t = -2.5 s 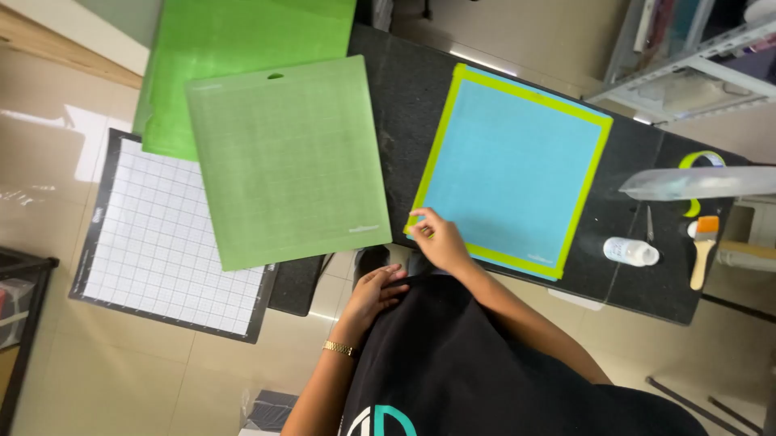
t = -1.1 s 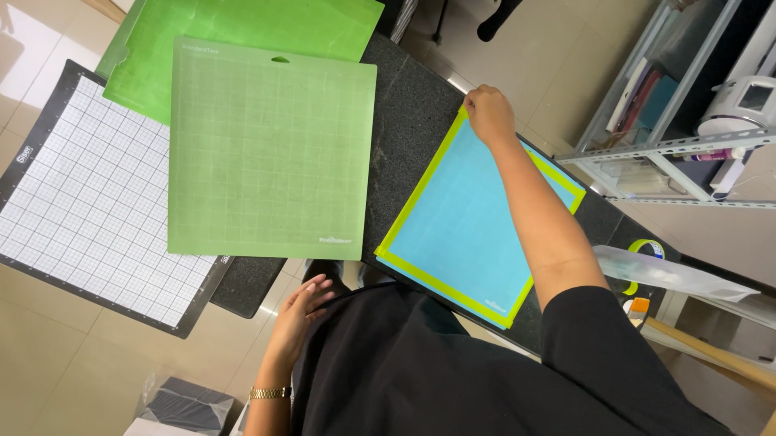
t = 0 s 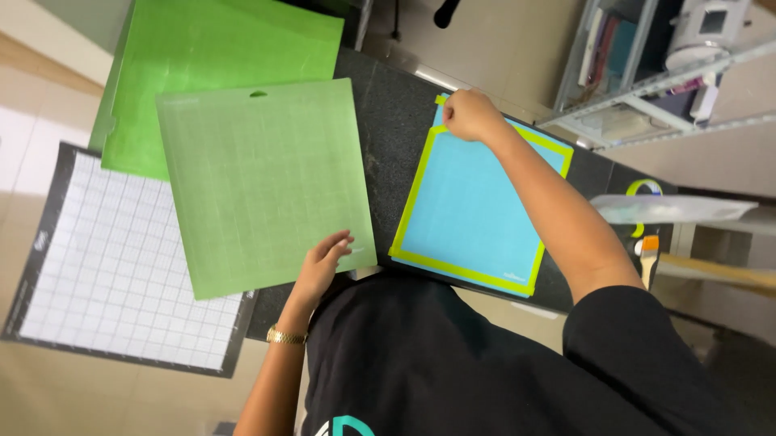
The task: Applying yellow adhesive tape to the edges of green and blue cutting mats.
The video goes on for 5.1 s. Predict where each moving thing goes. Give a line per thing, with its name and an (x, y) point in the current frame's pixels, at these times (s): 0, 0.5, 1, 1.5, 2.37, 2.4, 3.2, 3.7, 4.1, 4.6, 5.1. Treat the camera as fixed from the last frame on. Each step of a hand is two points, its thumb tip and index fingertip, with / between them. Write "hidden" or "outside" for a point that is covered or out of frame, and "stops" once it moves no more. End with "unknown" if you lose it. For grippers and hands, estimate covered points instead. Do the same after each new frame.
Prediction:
yellow tape strip: (415, 188) (425, 190) (423, 217) (428, 254) (448, 290) (448, 290) (332, 177) (248, 98) (266, 92) stops
left hand: (346, 241)/(348, 231) (408, 184)/(414, 163) (401, 213)/(409, 211) (395, 235)/(401, 228) (388, 248)/(386, 257) (387, 248)/(385, 258) (223, 219)/(220, 215) (134, 102)/(136, 99) (166, 97)/(165, 93) stops
right hand: (450, 121)/(446, 127) (467, 185)/(459, 188) (496, 249)/(479, 252) (519, 308)/(494, 303) (517, 333)/(520, 339) (518, 334)/(520, 338) (435, 140)/(435, 136) (347, 89)/(356, 88) (361, 89)/(369, 88) stops

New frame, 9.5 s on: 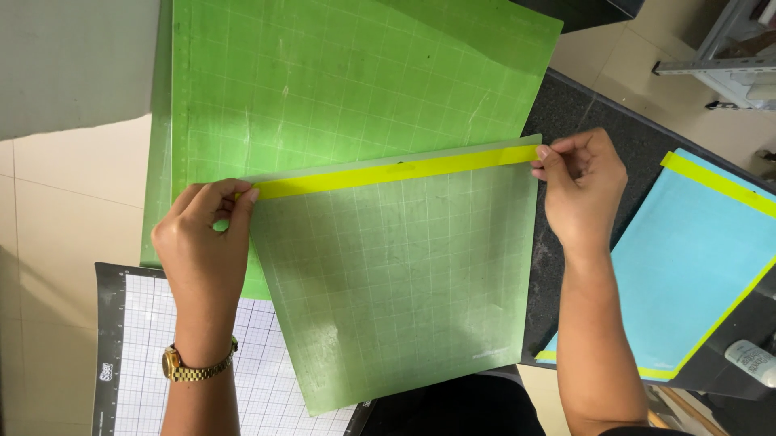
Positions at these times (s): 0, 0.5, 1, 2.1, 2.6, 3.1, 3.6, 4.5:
yellow tape strip: (398, 171) (397, 170) (396, 170) (408, 193) (403, 192) (407, 198) (414, 197) (472, 198)
left hand: (249, 192)/(243, 186) (248, 191)/(244, 185) (249, 192)/(245, 187) (364, 233)/(364, 190) (354, 230)/(305, 190) (320, 238)/(240, 206) (314, 231)/(277, 196) (595, 383)/(629, 361)
right hand: (545, 149)/(552, 151) (539, 143)/(548, 151) (539, 146)/(545, 153) (424, 207)/(421, 178) (495, 187)/(505, 158) (524, 189)/(552, 159) (520, 206)/(506, 174) (660, 395)/(678, 389)

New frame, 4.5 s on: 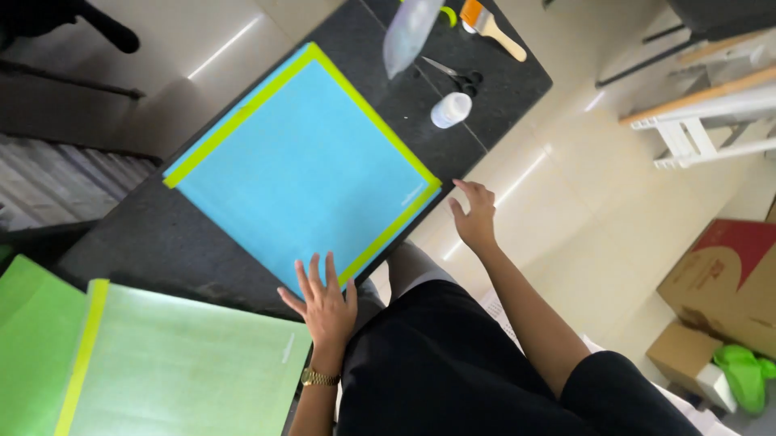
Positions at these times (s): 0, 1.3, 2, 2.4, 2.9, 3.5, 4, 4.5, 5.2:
yellow tape strip: (375, 115) (375, 115) (375, 124) (373, 123) (376, 124) (393, 145) (385, 139) (422, 178) (511, 248)
left hand: (349, 280)/(330, 254) (355, 260)/(322, 250) (343, 328)/(310, 334) (343, 314)/(312, 318) (345, 309)/(312, 312) (345, 214)/(320, 192) (378, 168)/(365, 134) (400, 170)/(400, 140) (434, 198)/(445, 194)
right hand: (451, 199)/(452, 182) (322, 70)/(317, 44) (310, 47)/(307, 47) (313, 43)/(312, 51) (325, 53)/(321, 60) (361, 99)/(362, 105) (434, 168)/(432, 174) (503, 224)/(503, 227) (596, 300)/(590, 305)

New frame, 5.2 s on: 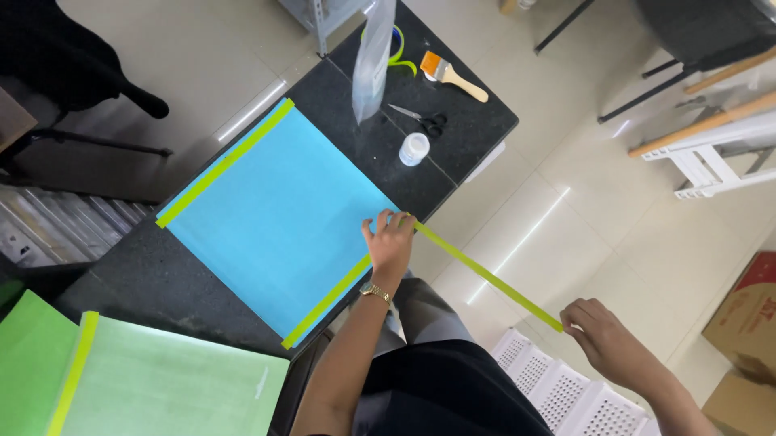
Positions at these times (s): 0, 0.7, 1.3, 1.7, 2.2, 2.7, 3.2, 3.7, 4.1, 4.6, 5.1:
yellow tape strip: (487, 276) (555, 272) (438, 316) (332, 413) outside (267, 434) (262, 435) stops
left hand: (403, 227)/(411, 222) (446, 282)/(454, 272) (400, 402)/(390, 394) outside outside outside outside outside outside outside outside
right hand: (568, 328)/(565, 334) (666, 275)/(668, 282) (475, 252)/(468, 227) (357, 332)/(356, 325) (295, 350)/(293, 347) (296, 346)/(297, 343) (289, 349)/(291, 346) (285, 358)/(283, 355) (286, 357)/(286, 357) stops

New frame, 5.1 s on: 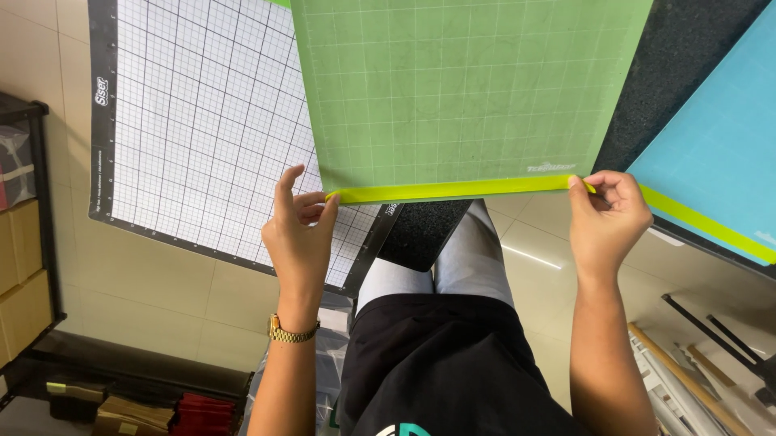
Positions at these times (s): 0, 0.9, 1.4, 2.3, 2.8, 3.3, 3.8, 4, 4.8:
left hand: (337, 199)/(303, 170) (336, 196)/(300, 166) (336, 198)/(296, 160) (335, 199)/(297, 161) (334, 200)/(298, 161) (332, 191)/(247, 149) (330, 197)/(242, 150) stops
right hand: (576, 179)/(587, 183) (576, 179)/(587, 182) (576, 180)/(589, 184) (575, 180)/(588, 181) (574, 177)/(611, 180) (585, 174)/(625, 183) (400, 233)/(416, 187) (317, 262)/(335, 193) (426, 252)/(467, 182)

